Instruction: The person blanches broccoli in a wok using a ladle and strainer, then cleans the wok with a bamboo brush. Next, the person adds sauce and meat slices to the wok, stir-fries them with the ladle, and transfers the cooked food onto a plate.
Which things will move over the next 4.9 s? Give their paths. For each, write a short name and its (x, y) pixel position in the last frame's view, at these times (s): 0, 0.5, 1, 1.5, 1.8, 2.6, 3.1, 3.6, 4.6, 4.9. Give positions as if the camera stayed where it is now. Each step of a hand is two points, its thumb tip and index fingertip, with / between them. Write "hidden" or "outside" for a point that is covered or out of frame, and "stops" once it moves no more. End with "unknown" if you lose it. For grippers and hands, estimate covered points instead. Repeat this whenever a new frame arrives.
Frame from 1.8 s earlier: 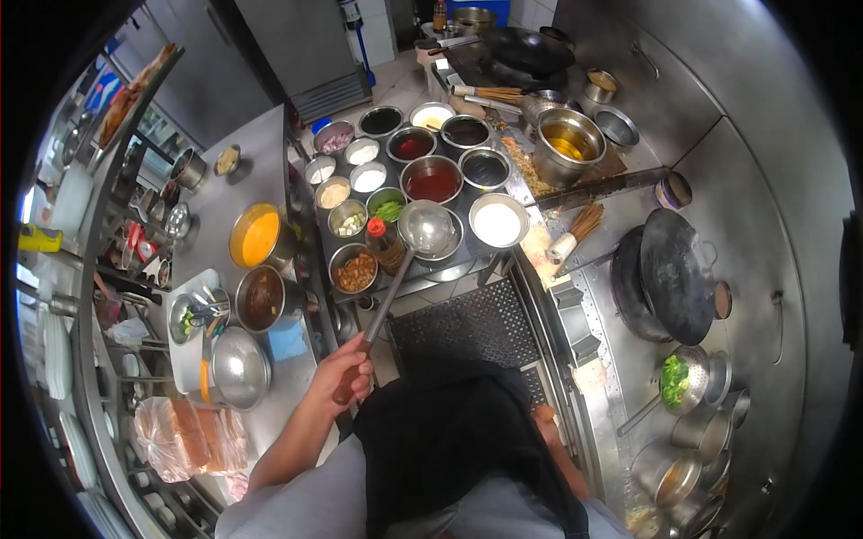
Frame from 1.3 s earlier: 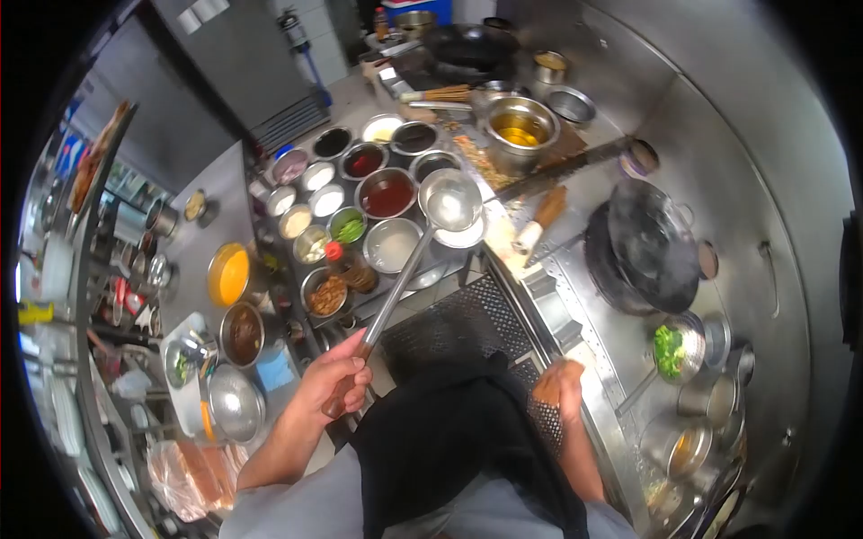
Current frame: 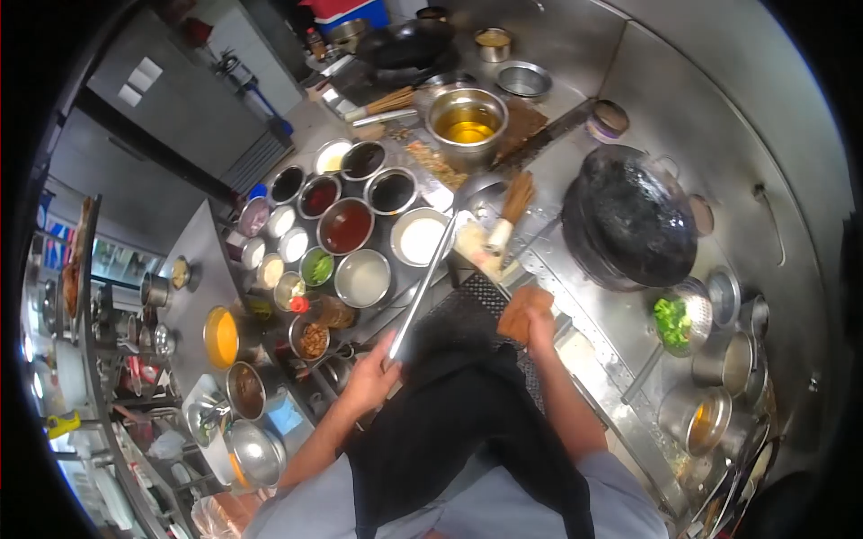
long steel ladle: (436, 263) (383, 282) (383, 279) (387, 281) (383, 277) (376, 267) (388, 264) (475, 220) (606, 225) (603, 217)
orange cloth: (520, 313) (433, 278) (432, 277) (433, 276) (433, 277) (441, 291) (522, 369) (559, 352) (576, 347) (576, 347)
left hand: (398, 363)/(390, 325) (367, 355)/(360, 325) (360, 352)/(357, 322) (361, 356)/(358, 322) (349, 354)/(349, 321) (339, 325)/(344, 302) (347, 318)/(354, 298) (410, 297)/(420, 270) (560, 251)/(566, 230) (561, 241)/(569, 219)
right hand: (528, 299)/(530, 293) (432, 253)/(438, 258) (433, 258)/(441, 259) (435, 256)/(443, 256) (434, 257)/(442, 259) (437, 272)/(451, 268) (526, 351)/(533, 348) (572, 333)/(587, 324) (633, 368)/(652, 369) (634, 355)/(632, 351)

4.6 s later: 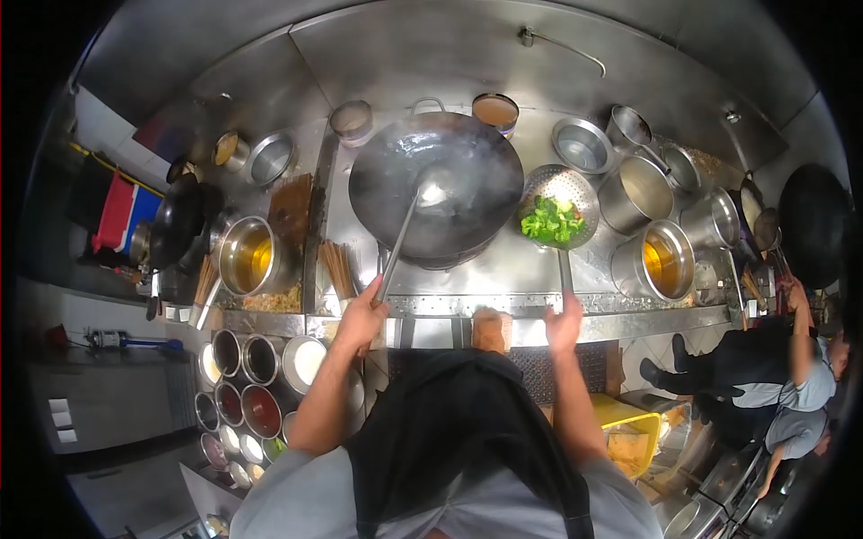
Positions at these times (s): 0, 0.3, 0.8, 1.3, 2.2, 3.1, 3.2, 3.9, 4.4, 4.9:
long steel ladle: (402, 239) (392, 235) (388, 232) (375, 245) (369, 228) (361, 243) (365, 247) (387, 256) (370, 278) (377, 270)
orange cloth: (491, 330) (491, 330) (491, 330) (491, 330) (491, 330) (466, 289) (455, 277) (457, 331) (454, 304) (472, 330)
black two-handled wok: (436, 187) (436, 187) (436, 187) (436, 187) (436, 187) (436, 187) (435, 187) (443, 219) (436, 208) (446, 225)
perforated steel strainer: (558, 208) (559, 212) (583, 210) (487, 169) (565, 213) (563, 204) stops
broccoli florets: (552, 221) (549, 224) (564, 224) (478, 191) (426, 192) (426, 192) (426, 192) (424, 168) (421, 199) (423, 165)
left hand: (385, 304)/(377, 277) (379, 295)/(371, 267) (379, 287)/(372, 260) (369, 311)/(361, 282) (374, 305)/(360, 277) (365, 335)/(348, 301) (369, 339)/(353, 307) (356, 335)/(356, 301) (332, 357)/(332, 322) (348, 352)/(348, 315)
right hand: (548, 305)/(566, 287) (539, 294)/(536, 289) (552, 328)/(555, 316) (493, 286)/(504, 271) (552, 298)/(554, 291) (474, 272)/(453, 271) (456, 251)/(444, 258) (452, 317)/(440, 314) (452, 287)/(437, 289) (468, 323)/(455, 322)

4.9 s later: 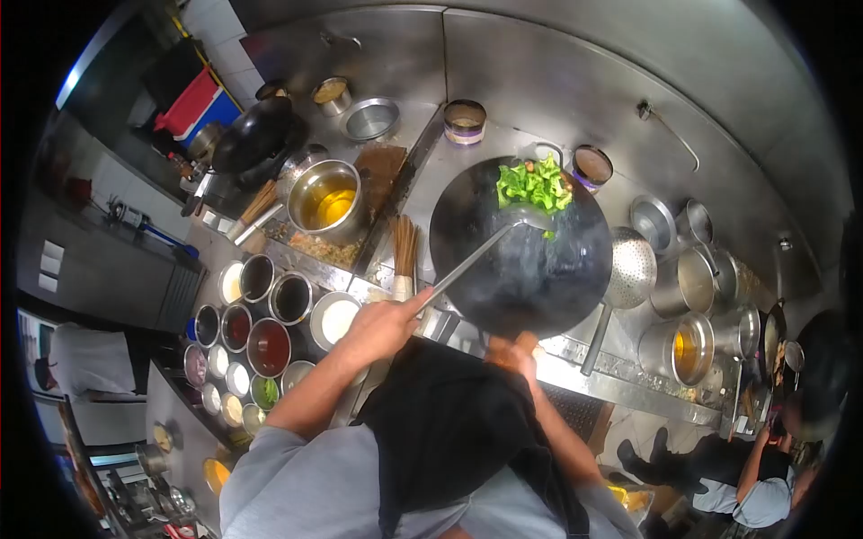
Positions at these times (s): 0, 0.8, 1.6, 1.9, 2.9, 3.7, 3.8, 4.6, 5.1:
long steel ladle: (475, 257) (470, 269) (466, 264) (479, 262) (473, 279) (443, 235) (446, 242) (518, 275) (469, 269)
orange cloth: (508, 349) (518, 304) (515, 307) (513, 304) (519, 304) (528, 333) (517, 356) (527, 326) (521, 368)
black two-handled wok: (519, 247) (525, 223) (524, 225) (524, 223) (525, 222) (540, 235) (544, 233) (538, 236) (534, 239)
broccoli florets: (533, 186) (530, 229) (529, 216) (528, 219) (533, 238) (547, 233) (557, 225) (561, 227) (524, 227)
left hand: (415, 321)/(429, 287) (401, 318)/(410, 285) (405, 319)/(413, 288) (420, 306)/(432, 278) (406, 336)/(419, 302) (386, 305)/(390, 271) (403, 310)/(402, 275) (473, 307)/(478, 299) (419, 315)/(432, 290)
right hand: (510, 341)/(498, 335) (525, 281)/(514, 280) (522, 288)/(510, 285) (521, 285)/(510, 283) (527, 284)/(514, 281) (537, 319)/(529, 312) (528, 342)/(537, 325) (539, 306)/(527, 303) (529, 350)/(537, 335)

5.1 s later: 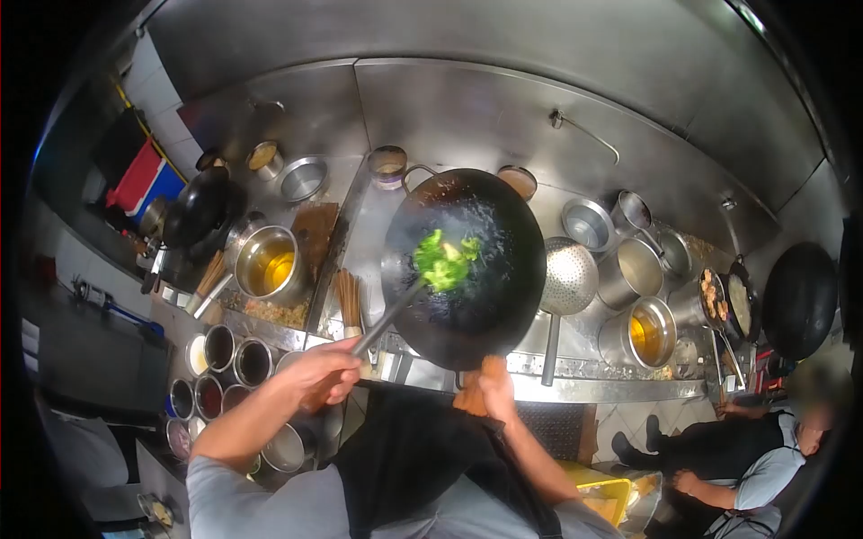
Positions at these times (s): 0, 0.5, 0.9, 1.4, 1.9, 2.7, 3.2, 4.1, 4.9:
long steel ladle: (395, 310) (458, 334) (430, 427) outside outside (337, 317) (585, 241) (558, 266) (394, 251)
orange cloth: (476, 391) (485, 390) (513, 371) (492, 339) (487, 318) (488, 341) (601, 449) (529, 364) (474, 326)
black two-handled wok: (464, 268) (465, 278) (466, 248) (441, 242) (447, 234) (457, 240) stops
broccoli florets: (445, 260) (500, 272) (409, 351) outside outside outside hidden hidden hidden
left hand: (356, 359)/(367, 335) (415, 384)/(429, 364) (441, 487)/(435, 449) outside outside (407, 416)/(371, 387) (578, 272)/(576, 256) (535, 303)/(533, 297) (382, 322)/(372, 288)
right hand: (479, 373)/(485, 357) (490, 366)/(474, 369) (501, 332)/(497, 326) (478, 321)/(478, 303) (482, 279)/(468, 283) (478, 315)/(469, 319) (616, 443)/(598, 438) (521, 335)/(505, 337) (472, 309)/(467, 311)

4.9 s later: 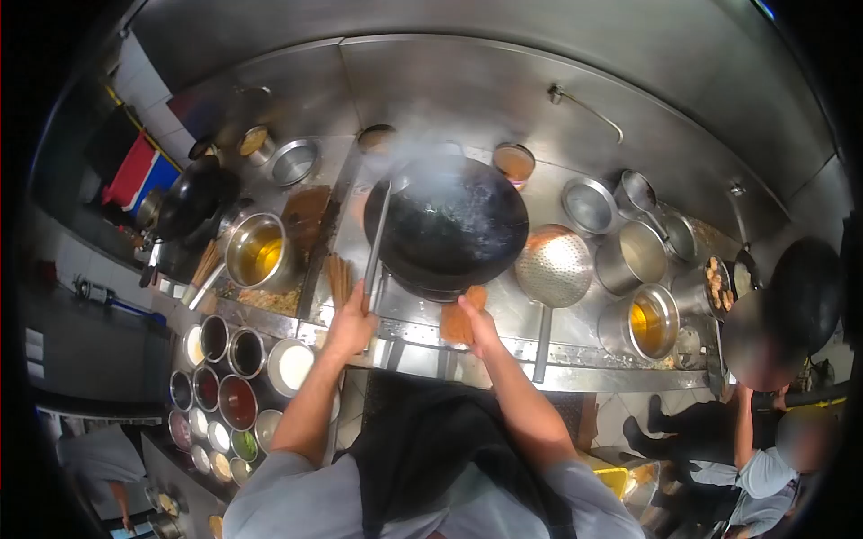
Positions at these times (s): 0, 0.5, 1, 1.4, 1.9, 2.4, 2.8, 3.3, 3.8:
long steel ladle: (379, 237) (592, 234) (615, 237) (572, 235) (389, 259) (336, 245) (356, 226) (397, 275) (403, 268)
orange cloth: (460, 318) (612, 425) (612, 441) (549, 390) (453, 373) (444, 357) stops
bamboo wok brush: (340, 286) (340, 286) (340, 286) (340, 286) (340, 286) (340, 282) (443, 301) (478, 239) (473, 239)
left hand: (368, 312)/(357, 276) (587, 272)/(581, 250) (612, 246)/(609, 249) (558, 256)/(554, 260) (376, 304)/(389, 286) (317, 314)/(321, 279) (331, 282)/(336, 242) (388, 316)/(388, 314) (398, 315)/(402, 294)
right hand: (462, 297)/(458, 298) (634, 417)/(611, 411) (616, 433)/(603, 431) (540, 376)/(550, 362) (469, 351)/(498, 335) (327, 334)/(330, 316) (486, 340)/(469, 324) (486, 252)/(486, 229) (477, 238)/(483, 227)

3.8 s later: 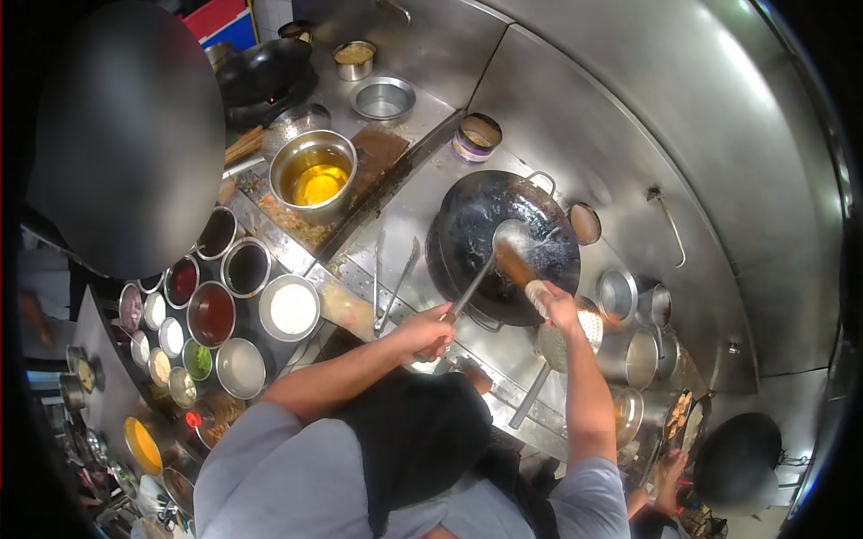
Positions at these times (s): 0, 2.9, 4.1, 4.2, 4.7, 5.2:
long steel ladle: (475, 283) (462, 282) (594, 428) (584, 434) (618, 423) (618, 423)
bamboo wok brush: (526, 279) (542, 289) (606, 458) (615, 439) (523, 268) (525, 278)
left hand: (451, 327)/(456, 304) (403, 360)/(404, 359) (566, 439)/(587, 419) (561, 450)/(581, 418) (501, 279)/(514, 250) (515, 285)/(522, 270)
right hand: (539, 286)/(545, 276) (565, 334)/(562, 328) (569, 490)/(582, 485) (568, 468)/(585, 462) (498, 342)/(510, 317) (477, 320)/(476, 315)

